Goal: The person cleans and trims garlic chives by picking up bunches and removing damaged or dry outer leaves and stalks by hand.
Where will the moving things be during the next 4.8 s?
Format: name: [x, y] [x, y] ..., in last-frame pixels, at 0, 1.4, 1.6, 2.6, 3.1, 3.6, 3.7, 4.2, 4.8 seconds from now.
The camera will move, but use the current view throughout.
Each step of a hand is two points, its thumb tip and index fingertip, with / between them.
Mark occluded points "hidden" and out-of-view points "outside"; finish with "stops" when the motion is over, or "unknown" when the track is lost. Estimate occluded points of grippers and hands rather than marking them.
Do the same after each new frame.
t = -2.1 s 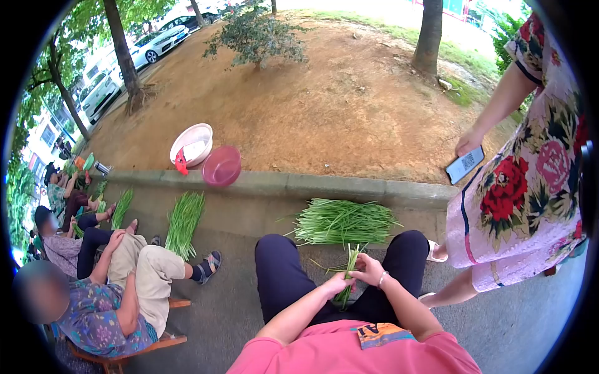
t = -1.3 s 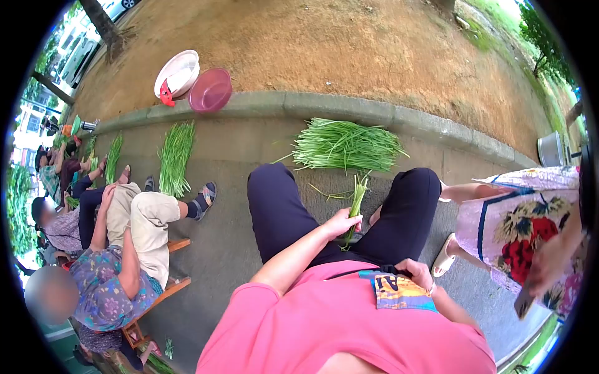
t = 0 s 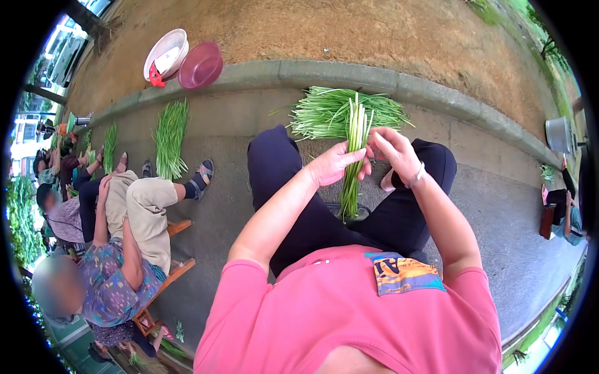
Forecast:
bunch of garlic chives: [354, 157] [333, 148] [331, 149] [324, 146] [318, 144] [314, 143] [314, 143] [309, 140] [294, 132]
left hand: [363, 151]/[372, 155] [321, 124]/[327, 118] [329, 131]/[333, 126] [327, 126]/[330, 121] [312, 119]/[319, 122] [301, 116]/[310, 119] [301, 115]/[310, 119] [297, 115]/[306, 117] [285, 109]/[293, 110]
right hand: [377, 135]/[371, 137] [370, 133]/[362, 134] [355, 144]/[347, 145] [353, 147]/[349, 155] [362, 142]/[350, 152] [370, 143]/[362, 150] [369, 150]/[362, 151] [370, 154]/[366, 157] [371, 147]/[369, 153]

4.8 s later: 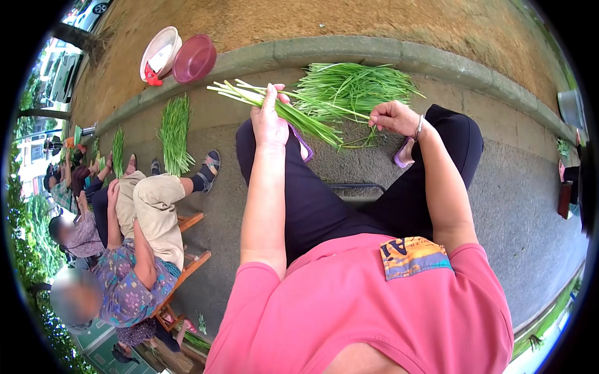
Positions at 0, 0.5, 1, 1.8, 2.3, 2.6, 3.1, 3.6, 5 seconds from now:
bunch of garlic chives: [283, 110] [280, 108] [281, 108] [282, 109] [280, 108] [282, 109] [297, 110] [322, 123] [343, 132]
left hand: [269, 87]/[279, 87] [268, 86]/[278, 86] [265, 87]/[275, 86] [264, 87]/[275, 85] [263, 87]/[273, 85] [270, 88]/[282, 88] [289, 90]/[300, 91] [337, 112]/[340, 115] [358, 122]/[364, 118]
right hand: [373, 120]/[371, 126] [375, 103]/[372, 107] [376, 115]/[372, 116] [390, 88]/[382, 93] [382, 107]/[379, 117] [378, 117]/[376, 124] [387, 104]/[385, 113] [375, 129]/[372, 124] [377, 89]/[367, 92]

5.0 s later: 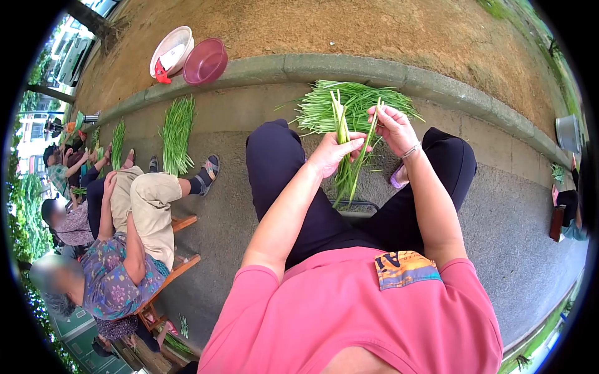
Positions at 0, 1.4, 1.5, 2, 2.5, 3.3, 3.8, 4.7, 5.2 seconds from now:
bunch of garlic chives: [345, 148] [349, 153] [349, 153] [348, 152] [340, 143] [350, 172] [346, 177] [344, 171] [343, 162]
left hand: [361, 140]/[366, 136] [360, 143]/[367, 142] [359, 144]/[367, 143] [360, 142]/[366, 144] [350, 137]/[356, 134] [362, 166]/[368, 170] [360, 170]/[366, 177] [349, 154]/[360, 155] [350, 149]/[362, 156]
right hand: [380, 110]/[371, 112] [376, 114]/[368, 119] [378, 112]/[372, 117] [384, 109]/[376, 112] [387, 113]/[381, 119] [372, 139]/[363, 137] [378, 146]/[368, 142] [390, 121]/[384, 128] [366, 127]/[362, 129]

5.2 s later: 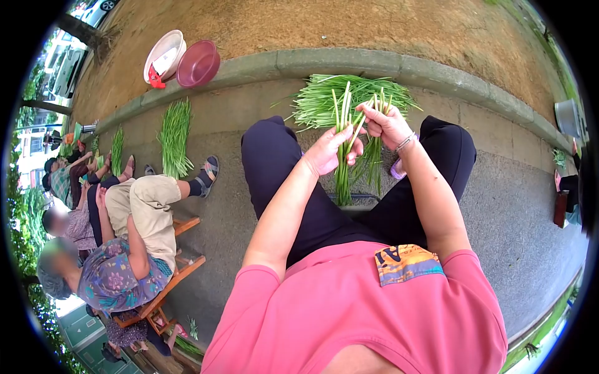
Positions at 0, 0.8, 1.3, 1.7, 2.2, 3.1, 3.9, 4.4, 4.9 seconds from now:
bunch of garlic chives: [347, 142] [348, 146] [350, 151] [350, 148] [367, 142] [366, 147] [373, 147] [359, 149] [352, 149]
left hand: [352, 129]/[364, 135] [351, 131]/[365, 136] [352, 134]/[365, 140] [345, 128]/[359, 129] [324, 117]/[339, 118] [335, 121]/[347, 116] [347, 134]/[360, 137] [355, 141]/[365, 155] [350, 134]/[362, 156]
right hand: [366, 107]/[362, 110] [368, 110]/[360, 111] [363, 117]/[355, 118] [367, 110]/[360, 114] [396, 92]/[388, 100] [357, 122]/[354, 123] [378, 108]/[371, 109] [364, 119]/[359, 121] [353, 126]/[351, 138]

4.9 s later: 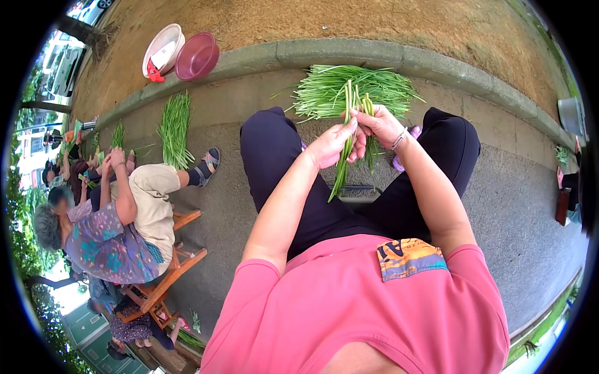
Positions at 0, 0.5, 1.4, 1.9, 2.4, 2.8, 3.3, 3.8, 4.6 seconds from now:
bunch of garlic chives: [354, 134] [353, 130] [354, 136] [311, 114] [314, 122] [321, 116] [319, 99] [311, 99] [305, 98]
left hand: [352, 118]/[365, 141] [354, 119]/[363, 143] [371, 138]/[377, 136] [295, 87]/[312, 94] [267, 97]/[282, 96] [265, 99]/[280, 97] [256, 92]/[269, 88] [252, 90]/[266, 85] [248, 90]/[262, 87]
right hand: [354, 111]/[353, 123] [353, 106]/[342, 115] [344, 110]/[338, 113] [375, 95]/[364, 97] [388, 118]/[382, 121] [413, 114]/[406, 116] [397, 110]/[396, 107] [402, 101]/[397, 91] [384, 113]/[385, 114]

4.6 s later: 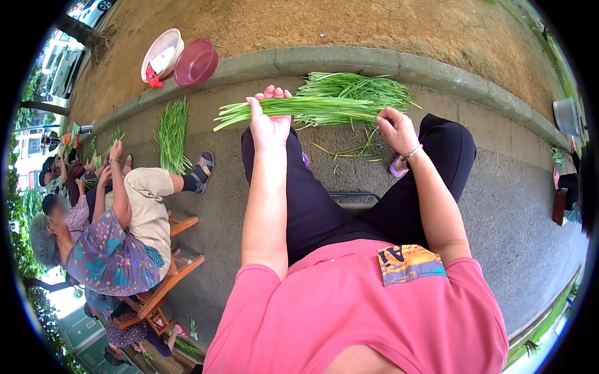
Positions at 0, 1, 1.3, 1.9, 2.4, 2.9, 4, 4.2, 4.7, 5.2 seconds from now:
bunch of garlic chives: [301, 107] [299, 110] [306, 120] [311, 123] [316, 121] [318, 119] [316, 119] [319, 121] [320, 122] [327, 124]
left hand: [245, 99]/[260, 95] [248, 96]/[262, 95] [268, 97]/[284, 97] [285, 100]/[299, 101] [304, 98]/[318, 103] [309, 97]/[323, 107] [306, 97]/[318, 108] [310, 98]/[321, 109] [311, 98]/[322, 111] [324, 101]/[331, 114]
right hand: [379, 120]/[380, 121] [366, 144]/[361, 147] [382, 126]/[373, 123] [358, 136]/[357, 130] [353, 134]/[352, 133] [357, 127]/[355, 128] [350, 126]/[341, 115] [347, 134]/[339, 129] [352, 132]/[349, 136] [360, 128]/[357, 129]

